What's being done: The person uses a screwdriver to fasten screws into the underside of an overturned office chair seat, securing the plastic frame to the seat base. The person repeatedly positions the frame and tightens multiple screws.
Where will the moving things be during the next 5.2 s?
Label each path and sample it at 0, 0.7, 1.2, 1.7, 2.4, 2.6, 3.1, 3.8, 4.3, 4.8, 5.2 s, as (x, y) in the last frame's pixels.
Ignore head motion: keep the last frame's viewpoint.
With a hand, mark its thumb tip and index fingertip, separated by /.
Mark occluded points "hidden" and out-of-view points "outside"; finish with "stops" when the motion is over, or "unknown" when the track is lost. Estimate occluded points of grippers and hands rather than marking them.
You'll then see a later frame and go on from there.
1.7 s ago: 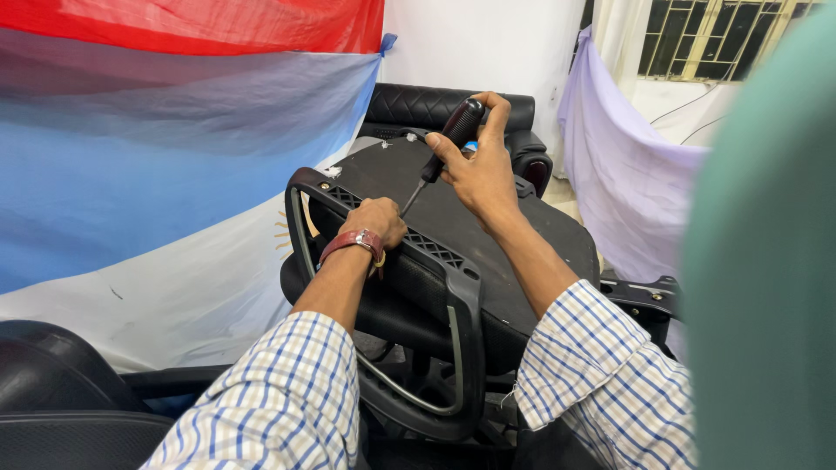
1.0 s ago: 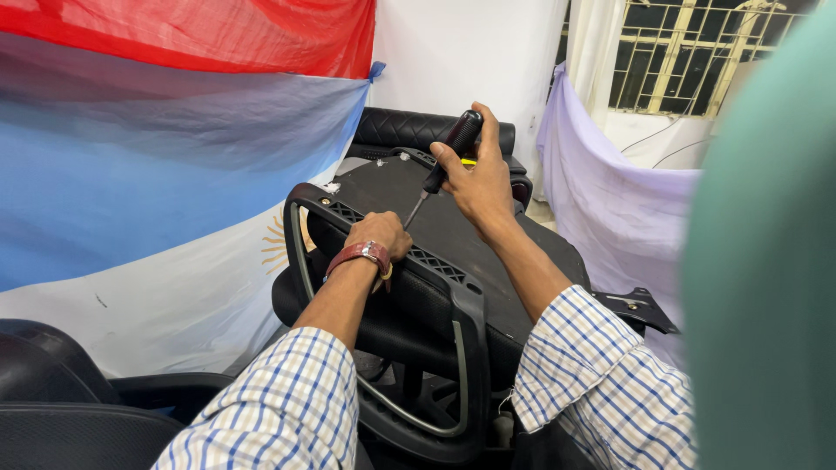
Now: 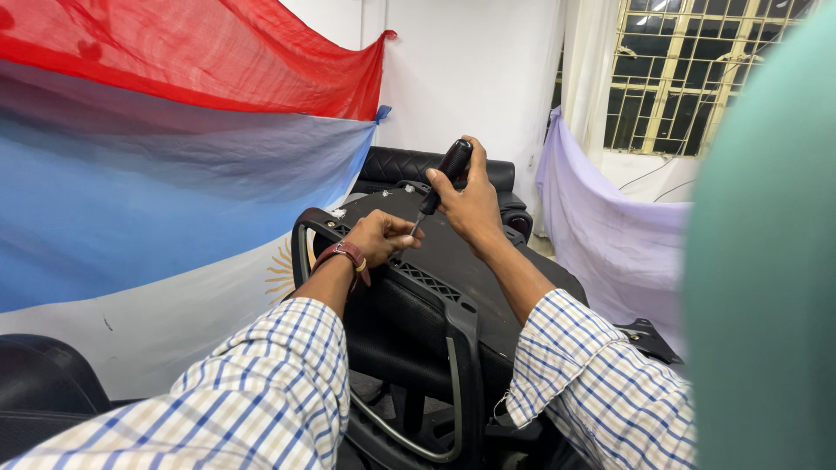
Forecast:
right hand: (430, 172)/(467, 137) (416, 164)/(443, 142) (422, 165)/(455, 154) (418, 150)/(448, 153) (419, 166)/(438, 155) (430, 161)/(456, 133) (427, 167)/(459, 131) (422, 171)/(448, 126) (429, 169)/(464, 137) (424, 166)/(452, 132) (417, 166)/(455, 138)

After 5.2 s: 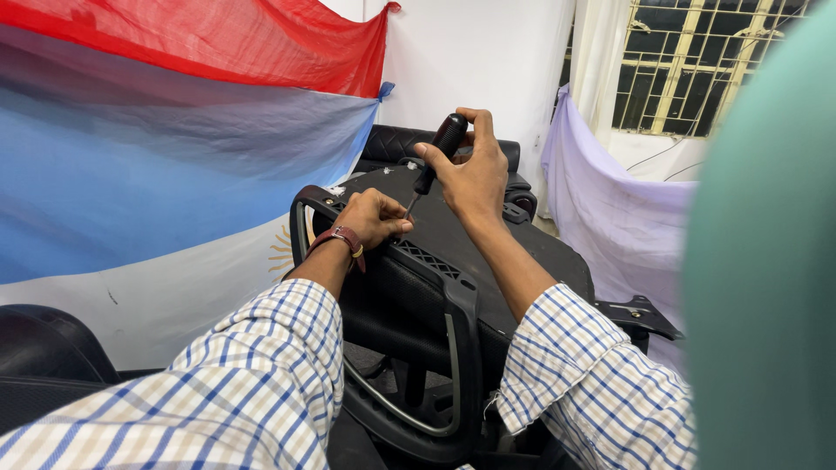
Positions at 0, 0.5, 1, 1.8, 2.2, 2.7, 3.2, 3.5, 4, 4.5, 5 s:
right hand: (419, 148)/(460, 118) (417, 146)/(457, 111) (416, 144)/(467, 114) (423, 140)/(446, 104) (421, 137)/(446, 112) (413, 145)/(441, 101) stops

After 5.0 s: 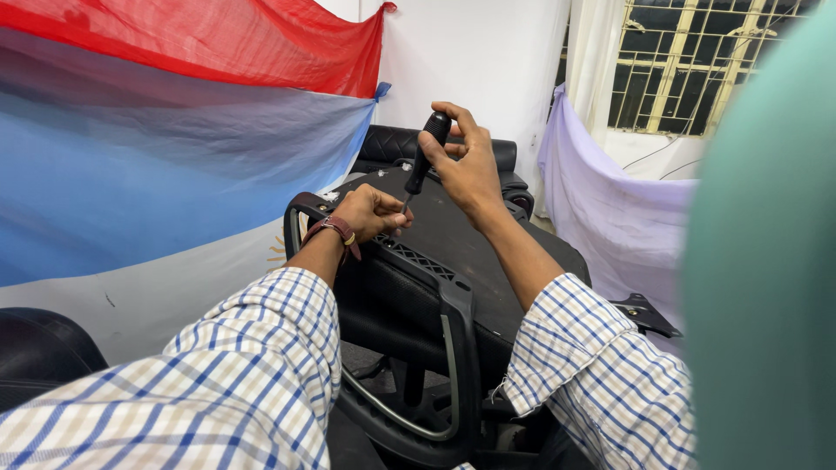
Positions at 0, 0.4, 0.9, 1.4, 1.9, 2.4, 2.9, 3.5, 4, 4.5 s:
left hand: (405, 219)/(409, 216) (407, 227)/(392, 220) (415, 223)/(404, 210) (417, 212)/(425, 202) (414, 220)/(398, 212) (408, 212)/(410, 205) (412, 222)/(416, 212) (414, 218)/(416, 209) (418, 226)/(395, 218) (410, 217)/(400, 206)
right hand: (422, 140)/(437, 109) (406, 141)/(443, 104) (422, 144)/(446, 109) (433, 137)/(449, 101) (412, 137)/(443, 109) (425, 138)/(455, 101) (420, 141)/(466, 103) stops

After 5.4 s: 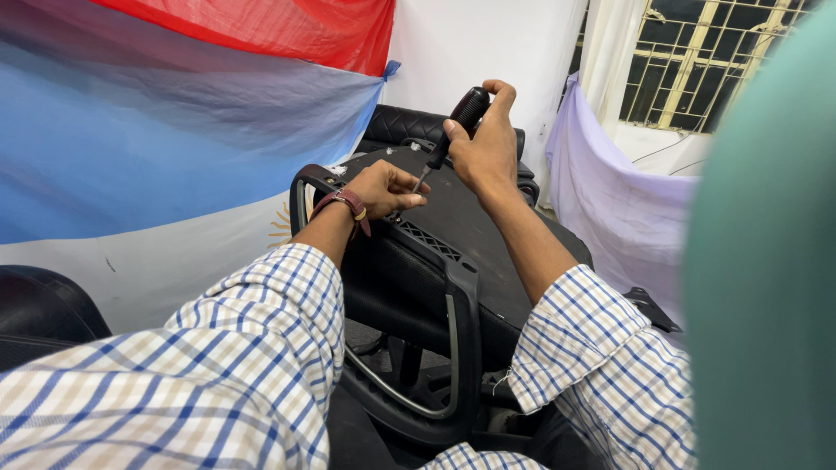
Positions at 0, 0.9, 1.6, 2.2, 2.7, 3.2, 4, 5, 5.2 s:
left hand: (422, 205)/(426, 190) (419, 203)/(420, 190) (420, 203)/(415, 191) (418, 195)/(421, 186) (423, 199)/(426, 188) (418, 199)/(415, 188) (428, 198)/(419, 188) (419, 191)/(417, 186) (417, 188)/(419, 189)
right hand: (451, 127)/(489, 90) (441, 115)/(475, 68) (435, 103)/(480, 74) (447, 104)/(474, 59) (445, 108)/(480, 76) (429, 108)/(474, 68) (445, 106)/(465, 60) (451, 103)/(482, 71) (447, 99)/(481, 67)

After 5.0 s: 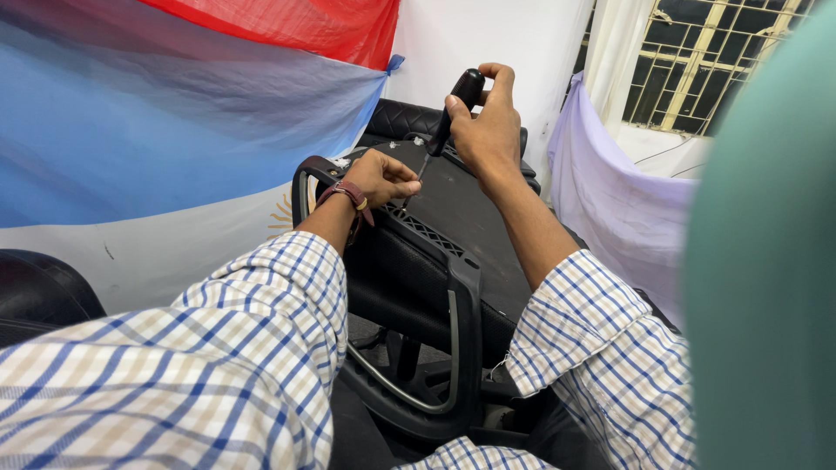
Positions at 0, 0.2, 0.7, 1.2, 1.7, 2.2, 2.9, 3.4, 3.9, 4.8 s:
black-handled screwdriver: (443, 131) (442, 130) (449, 141) (470, 149) (508, 208) (532, 270) (628, 362) outside outside outside
small metal screw: (402, 210) (402, 210) (402, 215) (415, 204) (471, 224) (523, 244) (617, 332) hidden hidden hidden
left hand: (417, 188)/(415, 183) (415, 185)/(418, 186) (407, 218)/(408, 204) (419, 210)/(421, 196) (477, 217)/(477, 209) (526, 239)/(523, 232) (620, 327)/(612, 325) outside outside outside
right hand: (452, 100)/(483, 69) (448, 96)/(483, 64) (462, 113)/(495, 90) (477, 115)/(495, 121) (501, 165)/(511, 177) (522, 242)/(525, 242) (621, 332)/(621, 333) outside outside outside

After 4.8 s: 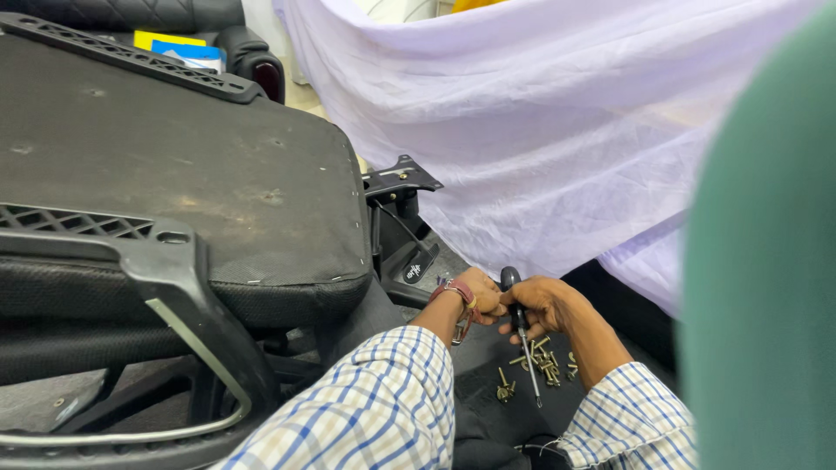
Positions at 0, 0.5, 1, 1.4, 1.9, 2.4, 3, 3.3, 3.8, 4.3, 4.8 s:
black-handled screwdriver: (520, 322) (473, 248) (383, 184) (258, 131) (131, 148) (154, 150) (277, 120) (288, 125) (262, 139) (264, 169) (250, 176)
black office chair seat: (150, 170) (150, 170) (150, 170) (150, 170) (102, 137) (95, 140) (101, 121) (97, 121) (110, 132) (121, 161) (108, 161)
black plastic armrest frame: (59, 232) (59, 232) (59, 232) (59, 232) outside (30, 213) (148, 185) (140, 179) (98, 192) (120, 256) (116, 277)
left hand: (504, 307)/(504, 305) (454, 232)/(453, 229) (362, 164)/(359, 167) (234, 101)/(235, 108) (72, 147)/(74, 137) (94, 144)/(89, 143) (216, 151)/(204, 141) (218, 158)/(201, 133) (82, 139)/(47, 130) (84, 215)/(73, 229) (73, 242)/(68, 253)
right hand: (501, 297)/(503, 310) (450, 227)/(454, 223) (347, 161)/(361, 151) (211, 105)/(231, 74) (106, 206)/(160, 124) (161, 245)/(173, 125) (286, 201)/(286, 101) (293, 204)/(296, 112) (262, 207)/(270, 132) (273, 239)/(275, 161) (270, 242)/(265, 161)

